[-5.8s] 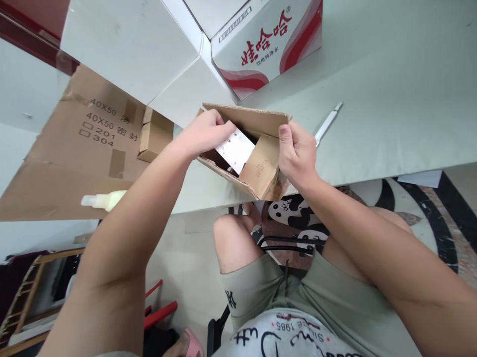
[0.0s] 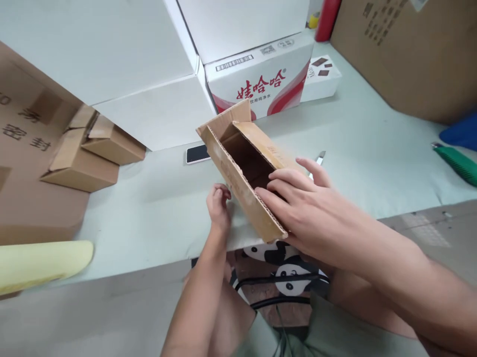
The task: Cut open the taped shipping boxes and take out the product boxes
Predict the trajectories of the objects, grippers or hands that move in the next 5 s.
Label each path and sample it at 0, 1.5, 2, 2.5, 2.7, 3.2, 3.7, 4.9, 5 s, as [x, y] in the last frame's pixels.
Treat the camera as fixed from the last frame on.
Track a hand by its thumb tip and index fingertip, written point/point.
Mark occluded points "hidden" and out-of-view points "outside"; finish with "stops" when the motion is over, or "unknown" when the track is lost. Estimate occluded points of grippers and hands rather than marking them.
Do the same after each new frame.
cardboard box with green print: [247, 171] [253, 172] [313, 110] [404, 43] [385, 66] [342, 60] [330, 51] [329, 80] [328, 82]
plain brown cardboard box: [114, 142] [114, 142] [114, 142] [114, 142] [114, 142] [114, 142] [114, 142] [111, 151] [114, 159]
left hand: [220, 186]/[225, 194] [207, 215]/[214, 202] [195, 207]/[209, 195] [201, 201]/[213, 192] [207, 195]/[218, 188] [222, 184]/[231, 182] [214, 186]/[223, 182] [110, 232]/[143, 215] [110, 234]/[139, 218]
right hand: [278, 214]/[265, 211] [324, 197]/[316, 208] outside outside [447, 17]/outside [365, 77]/[365, 62] [336, 74]/[351, 29] [114, 165]/[110, 152] [126, 176]/[114, 160]

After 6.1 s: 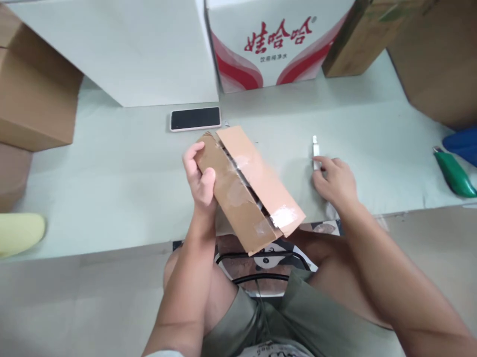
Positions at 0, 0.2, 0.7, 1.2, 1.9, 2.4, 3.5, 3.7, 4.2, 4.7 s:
plain brown cardboard box: [248, 188] [252, 192] [266, 197] [264, 200] [263, 198] [274, 198] [279, 184] [279, 181] [274, 186] [284, 181]
white Super Meal box: hidden hidden hidden hidden [273, 185] [273, 185] [273, 185] [273, 185] [273, 185] [285, 183]
white utility knife: [316, 154] [317, 162] [371, 154] [350, 183] [312, 236] hidden [315, 140] stops
left hand: [213, 173]/[202, 146] [218, 177]/[207, 149] [227, 183]/[216, 156] [229, 187]/[218, 158] [230, 190]/[218, 154] [229, 191]/[217, 157] [203, 180]/[217, 197] [210, 191]/[230, 190] [193, 178]/[195, 175] [278, 194]/[285, 171]
right hand: [315, 171]/[311, 160] [315, 172]/[312, 161] [345, 175]/[361, 138] unknown

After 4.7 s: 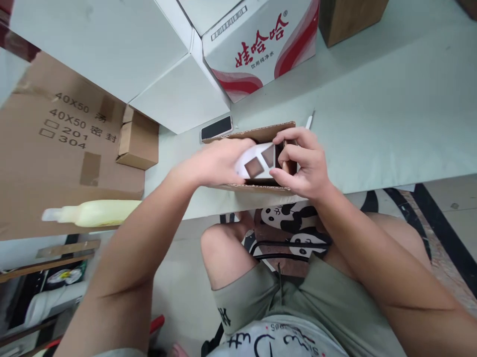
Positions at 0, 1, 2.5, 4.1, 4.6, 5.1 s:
plain brown cardboard box: [257, 161] [219, 214] [219, 214] hidden outside outside
white Super Meal box: [256, 162] [147, 57] hidden hidden hidden hidden
plain brown cardboard box: [139, 142] [139, 142] [139, 142] [139, 142] [139, 142] [136, 158]
left hand: [249, 170]/[249, 152] [117, 169]/[64, 115] [213, 146]/[222, 150] [201, 150]/[212, 154] [188, 164]/[200, 166] [163, 186]/[169, 187]
right hand: [267, 169]/[286, 170] [241, 175]/[253, 58] unknown

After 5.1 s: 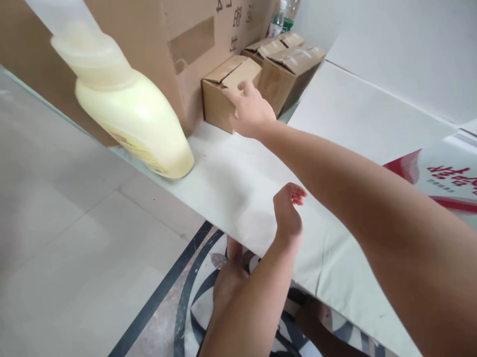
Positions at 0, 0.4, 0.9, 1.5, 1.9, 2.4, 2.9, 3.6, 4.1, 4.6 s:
plain brown cardboard box: [230, 92] [232, 93] [229, 93] [297, 187] [349, 266] [360, 282] [396, 292] [414, 300] [395, 286] [395, 300]
white utility knife: [439, 277] [439, 277] [439, 277] [439, 277] [439, 277] [467, 283] outside outside outside outside
right hand: [236, 120]/[226, 102] [227, 119]/[226, 102] [222, 112]/[224, 97] [361, 243]/[352, 225] [454, 293]/[458, 282] outside/[462, 285] outside outside unknown

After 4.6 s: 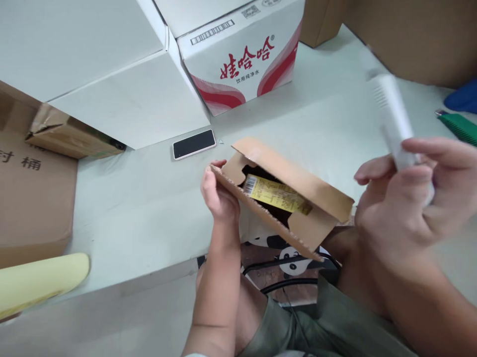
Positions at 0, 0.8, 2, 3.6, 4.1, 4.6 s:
plain brown cardboard box: [283, 198] [263, 212] [258, 204] [258, 149] stops
yellow snack box: [276, 194] [276, 194] [293, 206] outside [348, 59] [297, 47]
white utility knife: [399, 129] [306, 141] stops
left hand: [205, 169]/[222, 176] [192, 226]/[211, 230] [274, 216]/[276, 203] [165, 126]/[186, 138] [201, 171]/[211, 178] [203, 164]/[213, 178]
right hand: [401, 167]/[376, 152] [325, 215]/[324, 223] [307, 228]/[300, 219] [367, 8]/[345, 31] [364, 58]/[361, 64] [309, 50]/[312, 46]

